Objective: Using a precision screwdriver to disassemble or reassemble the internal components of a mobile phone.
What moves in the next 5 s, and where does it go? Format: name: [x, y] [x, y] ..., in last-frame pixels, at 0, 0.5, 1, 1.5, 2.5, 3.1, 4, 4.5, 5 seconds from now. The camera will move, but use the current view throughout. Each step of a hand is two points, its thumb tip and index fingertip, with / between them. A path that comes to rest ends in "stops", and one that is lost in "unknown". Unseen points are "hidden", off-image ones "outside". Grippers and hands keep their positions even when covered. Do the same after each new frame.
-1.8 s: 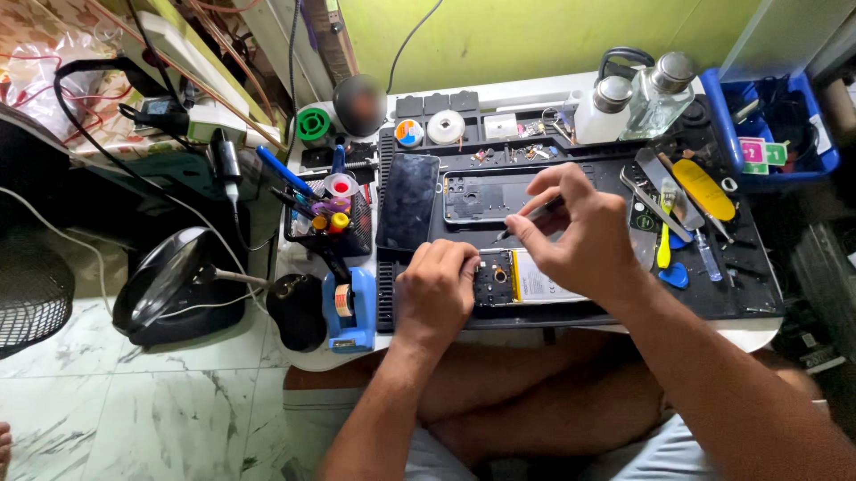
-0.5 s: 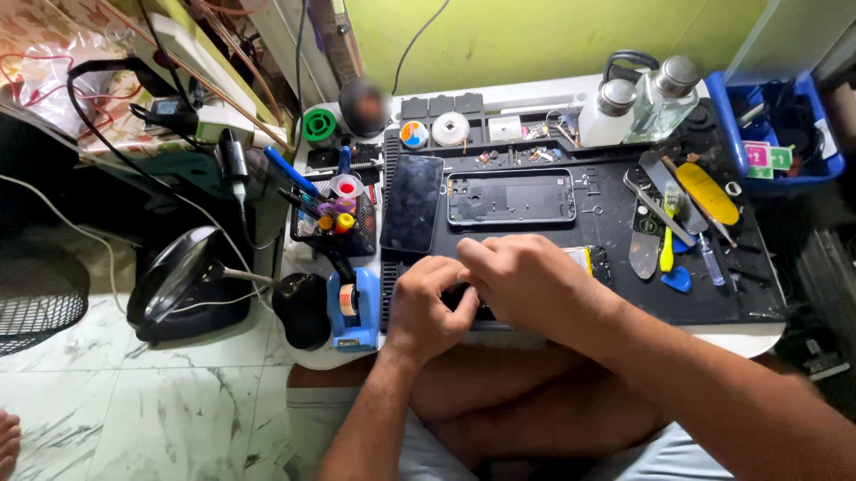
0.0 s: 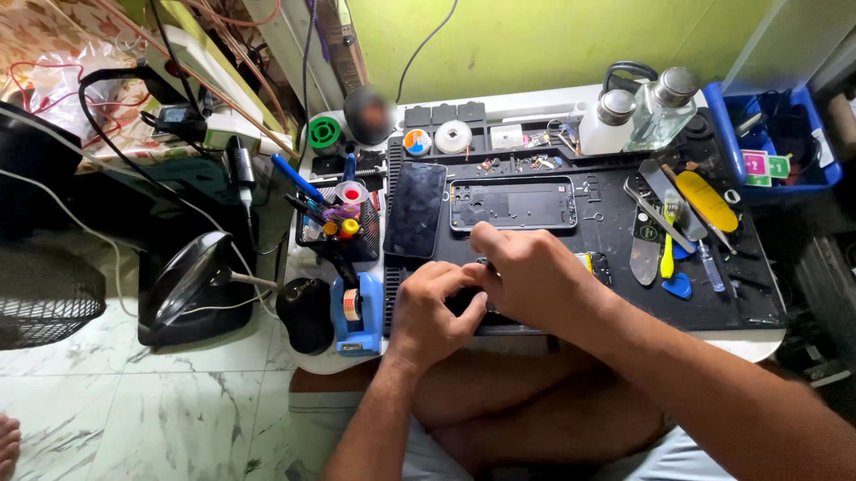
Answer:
black precision screwdriver: [490, 266] [502, 251] [510, 260] [510, 262] [534, 269] [521, 271] [501, 274] [505, 264] [508, 263]
opened phone body with battery: [588, 269] [529, 277] [541, 286] [541, 286] [541, 286] [501, 305] hidden hidden [531, 284]
left hand: [485, 290]/[481, 290] [486, 289]/[484, 287] [465, 273]/[476, 266] [462, 285]/[477, 272] [483, 235]/[490, 224] [475, 283]/[488, 272] [482, 291]/[482, 285] [497, 293]/[491, 279] [497, 291]/[495, 285]
right hand: [473, 275]/[474, 252] [489, 268]/[493, 244] [496, 268]/[497, 249] [496, 271]/[495, 249] [517, 272]/[522, 250] [490, 284]/[490, 272] [492, 277]/[490, 269] [488, 279]/[494, 254] [497, 279]/[494, 255]

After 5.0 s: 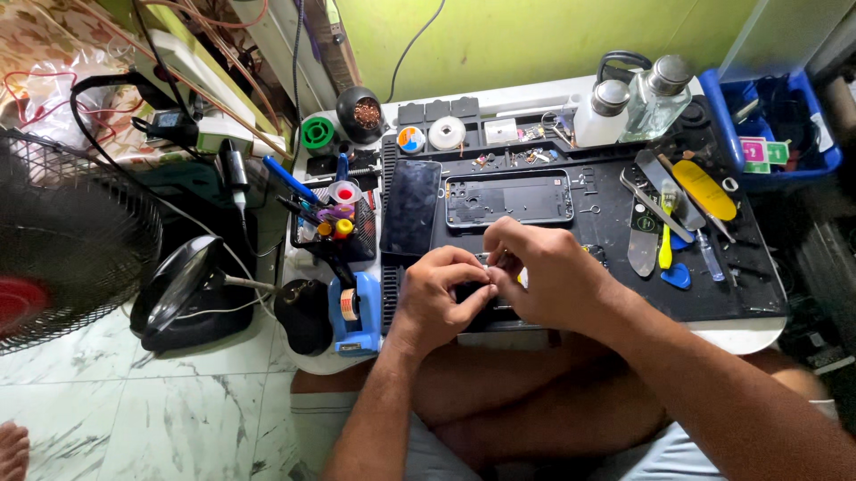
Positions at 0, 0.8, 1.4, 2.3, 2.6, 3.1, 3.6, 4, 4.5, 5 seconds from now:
black precision screwdriver: [502, 259] [545, 255] [516, 272] hidden hidden hidden [500, 276] [517, 271] [511, 276] [551, 240]
opened phone body with battery: [524, 281] [534, 287] [534, 287] [543, 266] [547, 264] [554, 264] [581, 262] [541, 282] stops
left hand: [492, 288]/[490, 282] [480, 206]/[481, 194] [469, 261]/[469, 249] [478, 308]/[478, 295] [489, 308]/[478, 296] [488, 311]/[479, 297] [488, 312]/[486, 302] [489, 318]/[485, 286] [487, 317]/[480, 290] [494, 272]/[494, 269]
right hand: [492, 276]/[487, 253] [528, 263]/[532, 233] [499, 287]/[495, 257] [479, 296]/[469, 285] [474, 299]/[464, 283] [476, 297]/[476, 282] [489, 290]/[492, 271] [498, 282]/[503, 257] [492, 287]/[492, 262] [531, 246]/[542, 219]

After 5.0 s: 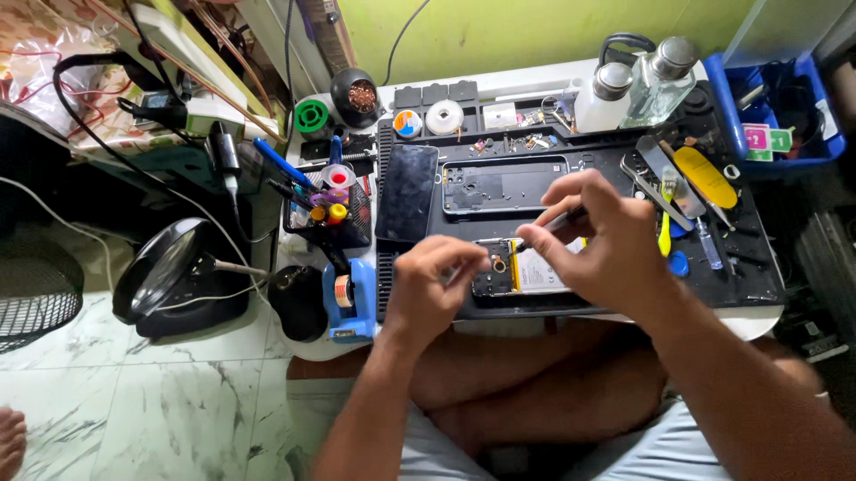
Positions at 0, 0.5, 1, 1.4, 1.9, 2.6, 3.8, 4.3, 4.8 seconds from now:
black precision screwdriver: [548, 227] [527, 254] [549, 238] [549, 238] [552, 237] [526, 258] [514, 278] [516, 271] hidden
left hand: [490, 260]/[490, 257] [459, 178]/[466, 165] [457, 192]/[465, 199] [462, 181]/[464, 188] [463, 187]/[465, 197] [464, 177]/[463, 182] [468, 204]/[466, 187] [473, 192]/[481, 190] [473, 233]/[464, 245]
right hand: [528, 234]/[540, 205] [516, 261]/[519, 235] [531, 241]/[538, 211] [529, 240]/[536, 210] [532, 240]/[539, 208] [509, 271]/[506, 238] [501, 286]/[485, 257] [501, 279]/[502, 260] [488, 284]/[494, 280]

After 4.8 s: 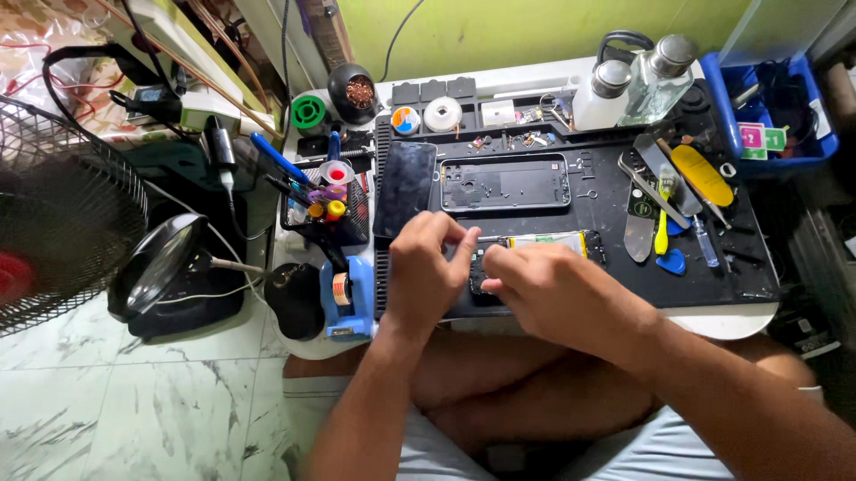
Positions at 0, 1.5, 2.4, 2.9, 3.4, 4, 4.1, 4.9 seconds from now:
black precision screwdriver: hidden [530, 256] [542, 253] [637, 199] [638, 237] [621, 221] stops
left hand: [473, 229]/[464, 241] [496, 296]/[492, 291] [495, 285]/[493, 282] [501, 179]/[503, 174] [497, 262]/[491, 211] [503, 303]/[489, 228] [502, 302]/[482, 214] [497, 299]/[479, 214]
right hand: [489, 279]/[494, 275] [508, 272]/[513, 248] [513, 261]/[523, 241] [601, 191]/[647, 144] [613, 241]/[612, 205] [592, 251]/[583, 218] [561, 281]/[534, 240] [555, 274]/[505, 257]

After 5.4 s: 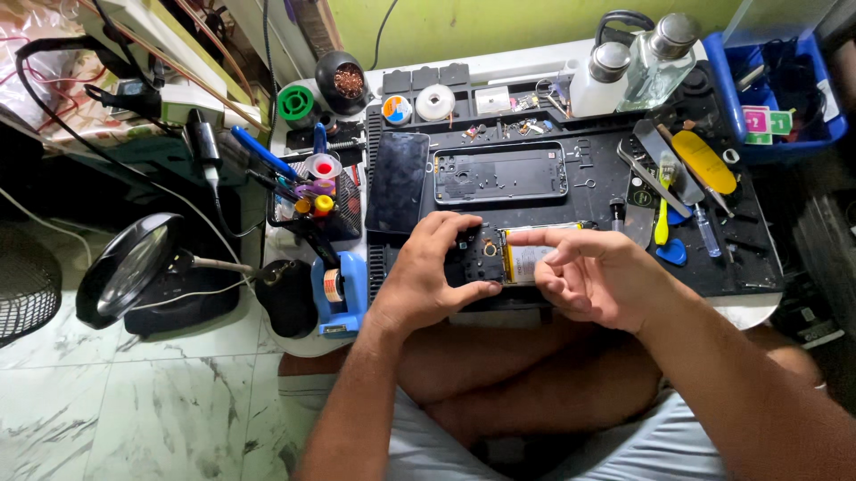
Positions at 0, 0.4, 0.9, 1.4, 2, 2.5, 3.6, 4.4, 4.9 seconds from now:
black motherboard cover plate: [481, 255] [490, 256] [484, 256] [483, 255] [485, 260] [487, 266] [549, 184] [586, 150] [586, 150]
left hand: [497, 289]/[483, 218] [498, 279]/[488, 212] [505, 292]/[493, 225] [496, 289]/[494, 222] [486, 263]/[491, 221] [488, 253]/[501, 233] [501, 223]/[491, 174] [499, 295]/[503, 214] [497, 291]/[502, 212]
right hand: [556, 262]/[508, 241] [541, 256]/[528, 218] [519, 247]/[518, 222] [520, 259]/[511, 248] [515, 269]/[508, 253] [506, 252]/[500, 213] [559, 199]/[569, 160] [630, 225]/[633, 207] [640, 237]/[647, 200]

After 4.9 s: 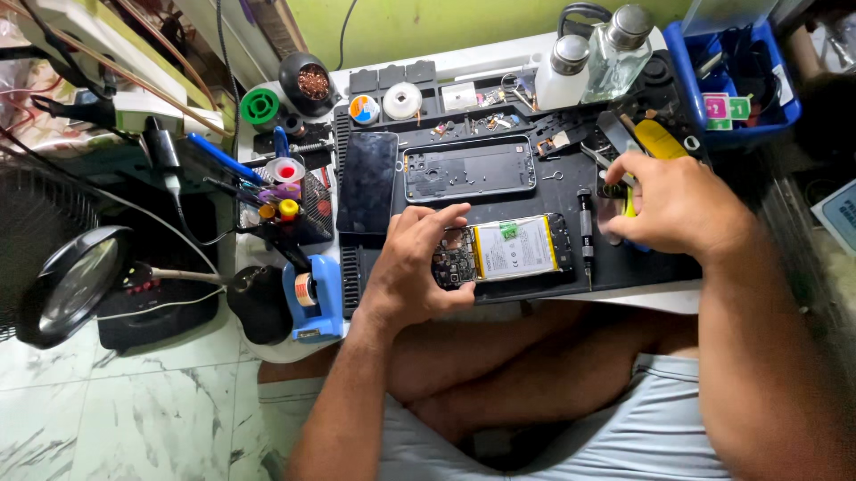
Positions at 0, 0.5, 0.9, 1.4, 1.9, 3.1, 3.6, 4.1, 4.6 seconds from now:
opened phone body with battery: [504, 250] [499, 255] [484, 258] [475, 258] [481, 259] [494, 254] stops
left hand: [469, 287]/[468, 208] [468, 290]/[459, 203] [474, 292]/[458, 205] [472, 290]/[458, 206] [475, 292]/[459, 206] [482, 292]/[484, 233] [482, 293]/[486, 226] [481, 292]/[479, 224] [484, 294]/[482, 218]
right hand: [607, 226]/[612, 190] [610, 218]/[595, 186] [481, 248]/[472, 240] [461, 247]/[473, 236] [474, 246]/[479, 234] [499, 213]/[482, 207] [503, 228]/[495, 221] [503, 219]/[510, 224] [506, 213]/[509, 226]

